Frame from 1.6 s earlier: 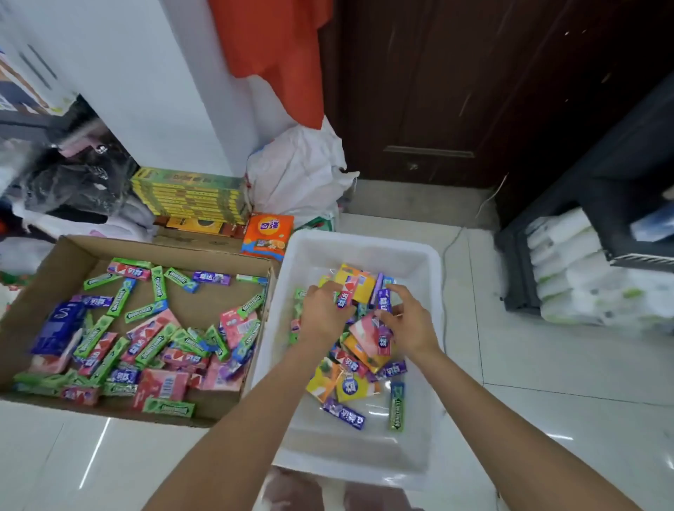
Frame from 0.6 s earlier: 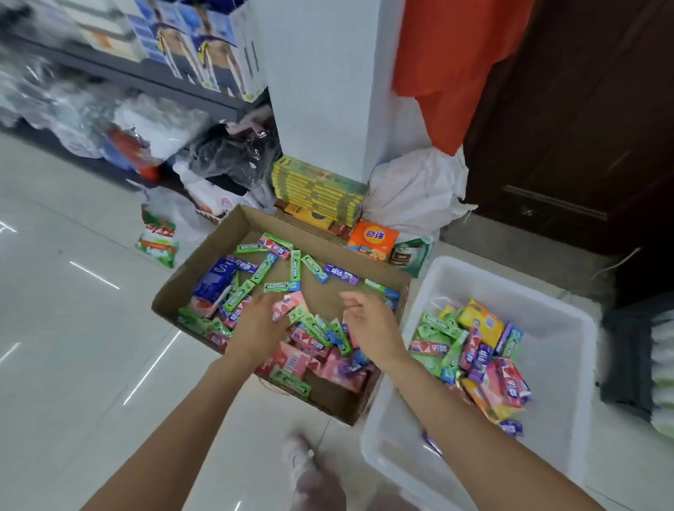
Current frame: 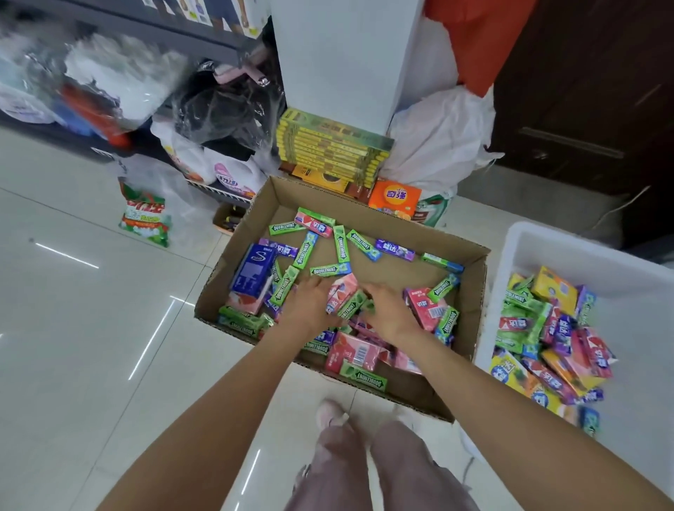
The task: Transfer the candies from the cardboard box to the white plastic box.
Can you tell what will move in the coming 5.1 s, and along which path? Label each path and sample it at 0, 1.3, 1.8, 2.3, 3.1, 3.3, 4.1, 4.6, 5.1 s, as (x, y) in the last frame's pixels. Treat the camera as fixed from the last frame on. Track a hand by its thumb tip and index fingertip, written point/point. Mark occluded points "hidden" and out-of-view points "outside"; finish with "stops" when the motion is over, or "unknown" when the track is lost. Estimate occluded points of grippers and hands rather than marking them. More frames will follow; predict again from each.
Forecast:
dark blue gum box: (253, 270) (253, 270) (253, 270) (253, 270) (253, 270) (268, 261) (272, 267) (281, 262) (500, 283)
bunch of pink and green gum packs: (348, 298) (562, 295) (601, 303) (633, 319) hidden hidden hidden hidden hidden
bunch of green gum sticks: hidden hidden hidden hidden hidden hidden (332, 254) (335, 265) (549, 296)
left hand: (344, 320)/(332, 275) (542, 303)/(536, 273) (566, 298)/(540, 273) (436, 304)/(424, 285) (268, 290)/(257, 255) (265, 281)/(264, 252) (273, 287)/(263, 256) (285, 283)/(272, 250) (505, 307)/(500, 272)
right hand: (364, 314)/(357, 283) (574, 302)/(584, 286) (598, 320)/(597, 295) (491, 303)/(481, 279) (282, 305)/(288, 259) (296, 298)/(302, 259) (331, 277)/(332, 245) (328, 278)/(347, 257) (544, 310)/(564, 292)

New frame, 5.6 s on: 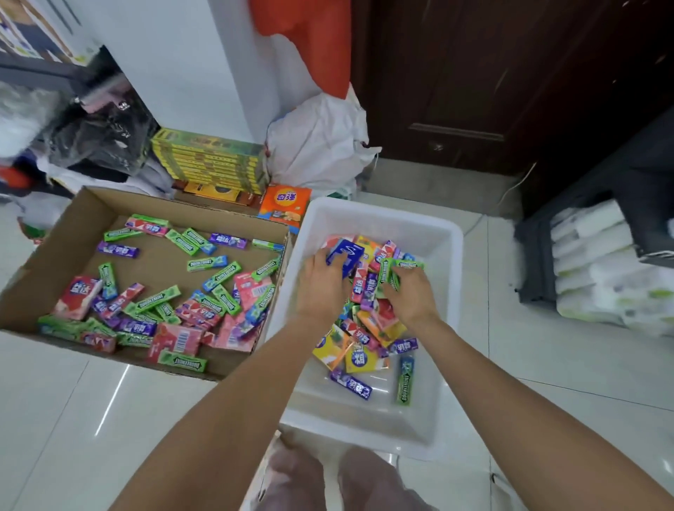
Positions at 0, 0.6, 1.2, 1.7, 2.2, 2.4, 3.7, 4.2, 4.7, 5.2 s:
dark blue gum box: (343, 258) (332, 245) stops
red and green gum stick pair: (148, 224) (148, 224) (157, 227) (161, 235) (189, 231) (251, 229) (375, 244) stops
bunch of green gum sticks: (190, 241) (190, 241) (180, 240) (186, 245) (221, 234) (285, 237) (415, 265) stops
small bunch with red gum stick: (123, 300) (123, 300) (123, 300) (123, 300) (123, 300) (123, 300) (123, 300) (132, 289) (141, 279) (139, 276)
bunch of green and blue gum sticks: hidden hidden hidden hidden hidden hidden (226, 278) (226, 278) (229, 271) (215, 260)
left hand: (346, 273)/(339, 248) (172, 259)/(172, 245) (134, 240)/(144, 214) (147, 236)/(151, 218) (180, 235)/(174, 220) (246, 235)/(237, 219) (210, 259)/(209, 246) (139, 302)/(137, 278) (154, 277)/(152, 260) (135, 275)/(135, 264)
right hand: (384, 283)/(393, 268) (242, 255)/(239, 239) (170, 247)/(187, 224) (175, 250)/(191, 228) (199, 238)/(220, 213) (267, 243)/(285, 218) (273, 252)/(267, 236) (200, 292)/(188, 259) (204, 275)/(207, 250) (187, 264)/(197, 241)

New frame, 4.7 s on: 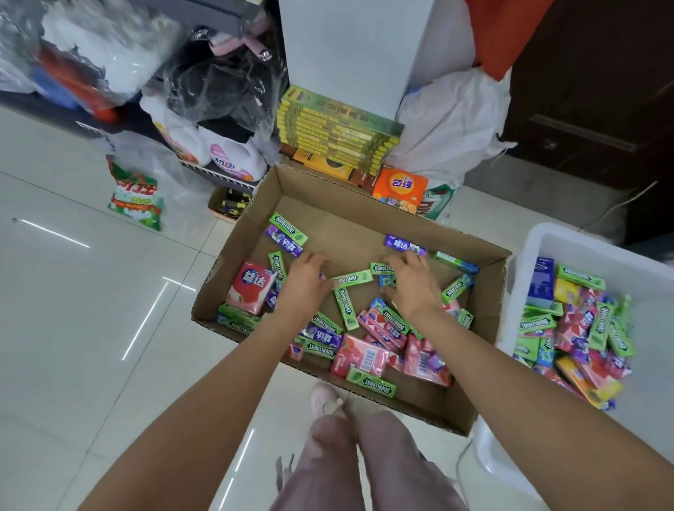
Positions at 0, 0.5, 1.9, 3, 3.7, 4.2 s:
small bunch with red gum stick: (314, 276) (309, 271) (581, 293) (564, 297) stops
bunch of green and blue gum sticks: (384, 274) (378, 262) (614, 306) stops
bunch of pink gum sticks: (381, 327) (381, 327) (381, 327) (381, 327) (374, 300) (375, 286)
left hand: (335, 279)/(328, 257) (313, 273)/(309, 258) (607, 302)/(595, 283) (331, 318)/(336, 289) (335, 315)/(340, 276) (335, 301)/(330, 275)
right hand: (384, 284)/(386, 254) (374, 272)/(381, 245) (628, 313)/(636, 302) (388, 325)/(392, 289) (374, 317)/(383, 278) (378, 300)/(385, 277)

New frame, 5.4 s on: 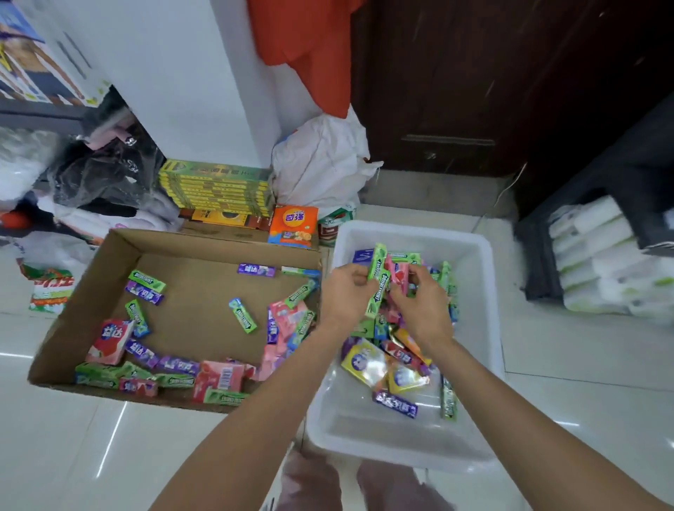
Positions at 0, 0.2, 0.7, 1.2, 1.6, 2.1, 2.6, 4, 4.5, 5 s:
pair of green gum sticks: (377, 279) (395, 261) (392, 298) (392, 298) (392, 298) (392, 298) (392, 298) hidden hidden hidden
bunch of pink gum sticks: (398, 274) (423, 275) (417, 291) stops
bunch of purple and green gum sticks: (177, 371) (177, 371) (177, 371) (177, 371) (185, 365) (188, 337) (191, 338) (355, 337) hidden hidden
pink gum box with green stick: (219, 381) (219, 381) (219, 381) (219, 381) (218, 374) (224, 348) (231, 336) hidden (401, 359) (401, 359)
left hand: (376, 279)/(368, 271) (398, 273)/(390, 266) (305, 292)/(302, 275) (174, 372)/(178, 337) (178, 361)/(181, 344) (180, 354)/(180, 331) (175, 353)/(177, 342) (314, 314)/(310, 299) (112, 350)/(106, 330) (125, 347)/(123, 311)
right hand: (391, 284)/(397, 275) (418, 283)/(422, 274) (349, 289)/(344, 263) (199, 366)/(208, 326) (214, 386)/(222, 347) (213, 349)/(230, 329) (219, 328)/(233, 320) (353, 308)/(350, 282) (150, 340)/(154, 303) (148, 349)/(142, 318)

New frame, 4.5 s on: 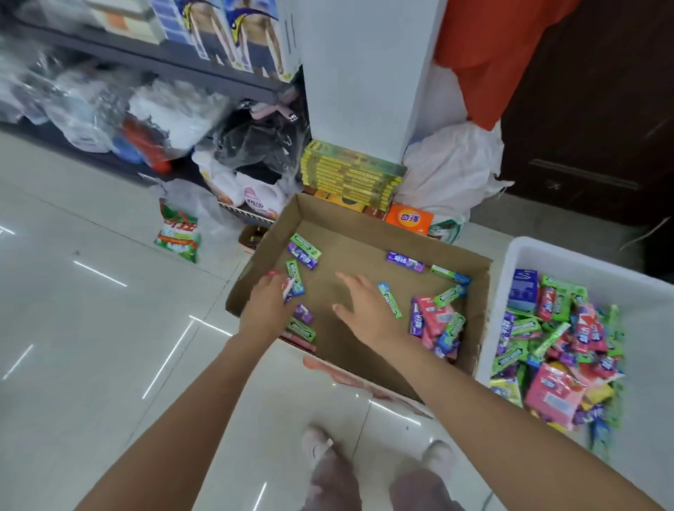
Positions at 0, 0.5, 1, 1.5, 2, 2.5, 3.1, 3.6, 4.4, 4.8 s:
pink strawberry gum box: (276, 284) (280, 283) (296, 274) (304, 276) (440, 276) (536, 305) (532, 321) stops
purple and green gum stick bunch: (298, 293) (298, 293) (325, 286) (347, 289) (489, 278) (589, 317) (583, 326) stops
bunch of green gum sticks: (267, 314) (267, 314) (267, 314) (267, 314) (267, 314) (267, 314) (267, 314) (271, 315) (277, 315) (282, 312)
green and red gum stick bunch: (300, 334) (300, 334) (300, 334) (300, 334) (300, 334) (300, 334) (300, 334) (300, 334) (306, 305) (319, 307)
left hand: (293, 300)/(286, 281) (289, 300)/(288, 267) (297, 291)/(308, 264) (310, 294)/(309, 261) (450, 304)/(449, 263) (560, 329)/(546, 291) (424, 302)/(421, 281) (284, 315)/(283, 284) (290, 315)/(296, 291) (282, 320)/(294, 287)
right hand: (333, 301)/(338, 269) (304, 307)/(301, 278) (321, 295)/(337, 268) (344, 297)/(361, 283) (483, 285)/(506, 277) (589, 329)/(606, 312) (467, 314)/(465, 284) (305, 327)/(319, 284) (318, 313)/(306, 284) (327, 315)/(327, 286)

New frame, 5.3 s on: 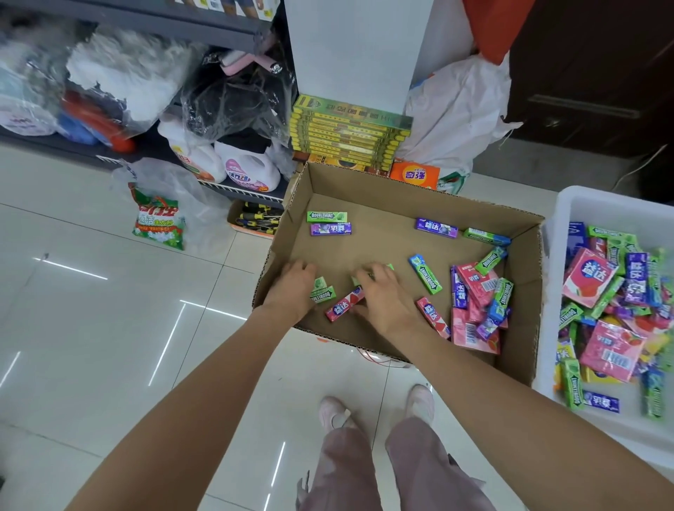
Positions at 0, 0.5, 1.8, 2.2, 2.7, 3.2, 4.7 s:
bunch of green gum sticks: (321, 290) (331, 277) (609, 241) (612, 235) hidden hidden hidden
green and red gum stick bunch: (351, 296) (358, 291) (616, 241) stops
green and purple gum stick pair: (330, 222) (330, 222) (330, 222) (330, 222) (330, 222) (343, 227) (483, 215)
purple and blue-green gum stick bunch: (436, 228) (436, 228) (436, 228) (436, 228) (436, 228) (436, 228) (523, 223)
left hand: (313, 298)/(313, 271) (320, 284)/(323, 259) (612, 254)/(576, 230) (602, 249)/(586, 225) (384, 240)/(374, 215) (352, 255)/(359, 218) (497, 231)/(479, 205)
right hand: (352, 303)/(354, 269) (379, 286)/(370, 267) (646, 251)/(654, 249) (620, 257)/(618, 234) (425, 253)/(423, 225) (415, 276)/(394, 232) (512, 229)/(535, 213)

